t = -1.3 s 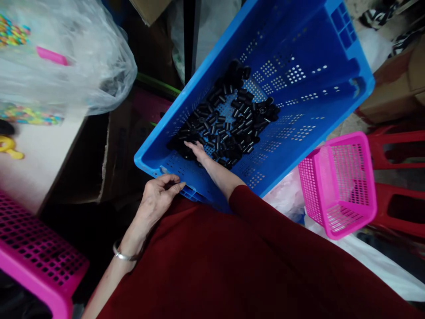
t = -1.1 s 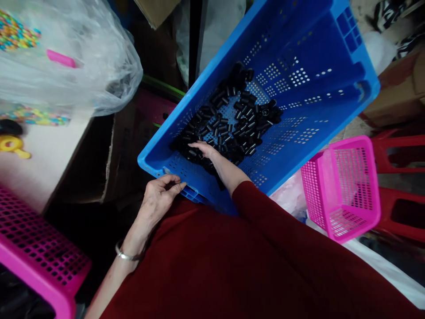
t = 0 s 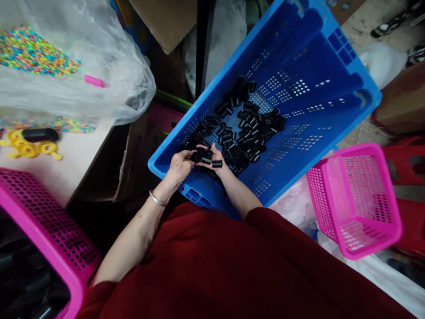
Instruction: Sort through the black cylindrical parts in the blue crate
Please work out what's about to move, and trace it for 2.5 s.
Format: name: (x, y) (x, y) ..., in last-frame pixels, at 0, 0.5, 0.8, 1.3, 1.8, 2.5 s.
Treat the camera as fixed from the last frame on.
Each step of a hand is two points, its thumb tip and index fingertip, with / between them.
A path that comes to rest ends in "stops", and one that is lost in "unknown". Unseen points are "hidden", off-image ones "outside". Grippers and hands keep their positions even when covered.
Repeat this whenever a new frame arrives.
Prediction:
left hand: (195, 163)/(196, 155) (200, 161)/(197, 150) (201, 166)/(200, 151) (197, 178)/(200, 178) (197, 159)/(197, 159) (191, 148)/(191, 152)
right hand: (213, 141)/(196, 148) (220, 138)/(199, 142) (217, 141)/(199, 146) (218, 154)/(217, 153) (210, 146)/(214, 146) (211, 160)/(212, 158)

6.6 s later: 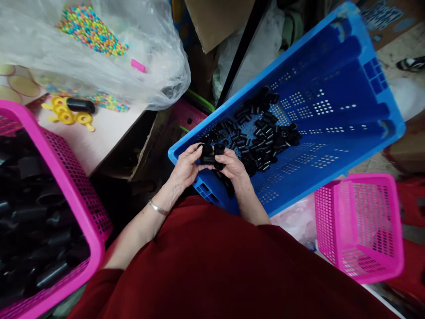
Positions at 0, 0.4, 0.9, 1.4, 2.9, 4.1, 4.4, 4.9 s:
left hand: (206, 147)/(205, 145) (202, 146)/(201, 145) (220, 165)/(218, 155) (226, 191)/(227, 184) (204, 154)/(204, 149) (215, 181)/(217, 175) stops
right hand: (214, 156)/(211, 149) (221, 150)/(210, 150) (212, 169)/(212, 158) (215, 150)/(210, 146) (209, 164)/(213, 153) (194, 144)/(193, 145) (206, 148)/(202, 146) (205, 149)/(205, 146)

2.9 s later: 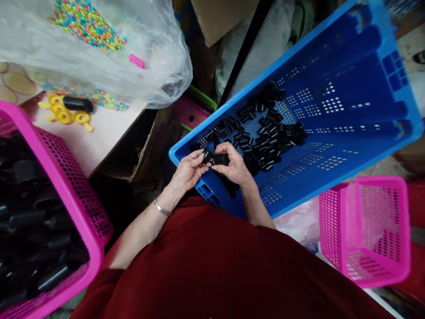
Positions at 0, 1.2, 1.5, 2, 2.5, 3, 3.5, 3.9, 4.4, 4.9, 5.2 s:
left hand: (207, 155)/(206, 150) (217, 183)/(220, 176) (217, 183)/(219, 175) (216, 182)/(218, 175) (216, 180)/(218, 175) stops
right hand: (211, 166)/(215, 154) (195, 143)/(195, 143) (208, 147)/(204, 145) (208, 148)/(207, 144) (195, 141)/(194, 140) (196, 145)/(195, 144) (228, 137)/(224, 131) (234, 140)/(234, 135) (230, 140)/(228, 138) (222, 132)/(225, 129) (219, 132)/(220, 126)

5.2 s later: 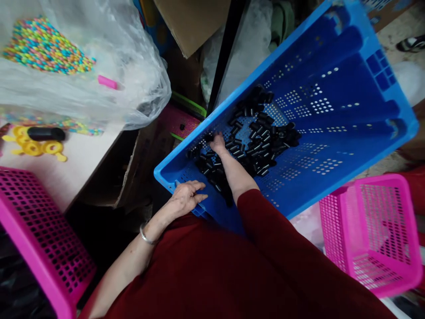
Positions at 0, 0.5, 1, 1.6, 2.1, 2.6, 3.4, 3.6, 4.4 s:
left hand: (206, 195)/(208, 190) (206, 196)/(208, 190) (206, 194)/(208, 190) (203, 172)/(198, 164) (208, 177)/(197, 164) (186, 175)/(184, 170) (187, 175)/(186, 172) (191, 172)/(187, 166) (199, 173)/(194, 168)
right hand: (210, 141)/(211, 134) (209, 143)/(210, 136) (204, 148)/(204, 141) (204, 180)/(197, 167) (207, 160)/(211, 158) (244, 120)/(252, 115) (230, 114)/(232, 110) (214, 133)/(215, 126) (234, 129)/(235, 125)

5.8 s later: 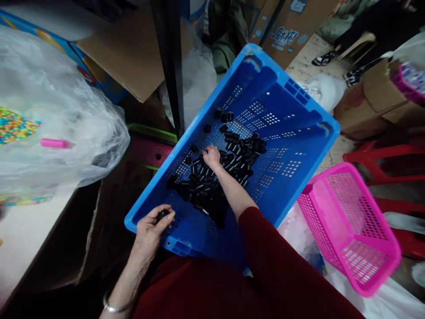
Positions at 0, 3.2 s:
right hand: (205, 149)/(204, 149) (224, 170)/(226, 172)

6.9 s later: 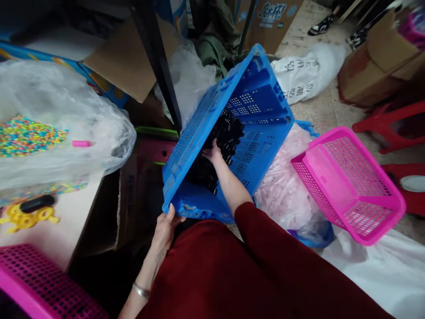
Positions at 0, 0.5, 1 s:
blue plastic crate: (226, 142) (238, 141) (217, 146)
left hand: (173, 203)/(178, 206) (168, 205)/(178, 210) (161, 199)/(156, 204)
right hand: (212, 137)/(208, 141) (246, 184)/(263, 180) (258, 182)/(264, 177)

